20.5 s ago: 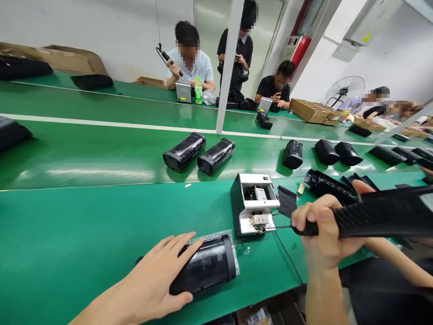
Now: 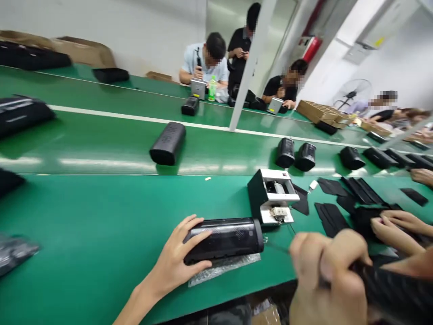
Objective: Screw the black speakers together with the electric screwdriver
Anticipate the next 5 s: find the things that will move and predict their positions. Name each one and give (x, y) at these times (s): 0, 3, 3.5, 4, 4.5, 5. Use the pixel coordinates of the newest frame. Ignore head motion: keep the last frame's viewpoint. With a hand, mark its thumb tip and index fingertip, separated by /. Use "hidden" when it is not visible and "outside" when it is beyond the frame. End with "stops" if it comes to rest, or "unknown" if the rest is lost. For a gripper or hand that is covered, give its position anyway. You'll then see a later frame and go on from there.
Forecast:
black electric screwdriver: (386, 293) hidden hidden (416, 204) (347, 208) (367, 202)
black oblong speaker: (220, 240) (232, 142) (242, 147) stops
black oblong speaker: (168, 143) (168, 143) (207, 137) (194, 142) (218, 245) (217, 255)
left hand: (206, 255)/(208, 233) (222, 148)/(217, 142) (196, 147)/(191, 145) (175, 144)/(170, 139) (211, 259)/(241, 257) (221, 276)/(240, 241)

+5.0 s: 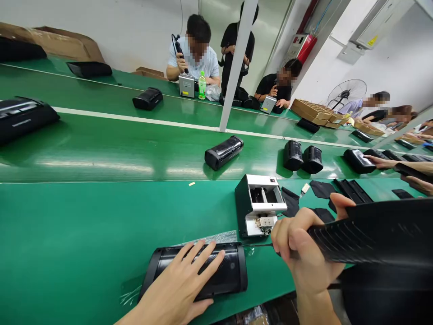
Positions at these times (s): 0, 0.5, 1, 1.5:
black electric screwdriver: (362, 237) (332, 224) hidden hidden
left hand: (202, 295)/(224, 255) (200, 301)/(225, 258) (212, 306)/(225, 259) (202, 295)/(225, 256)
right hand: (294, 225)/(334, 196) (270, 222)/(293, 197) unknown

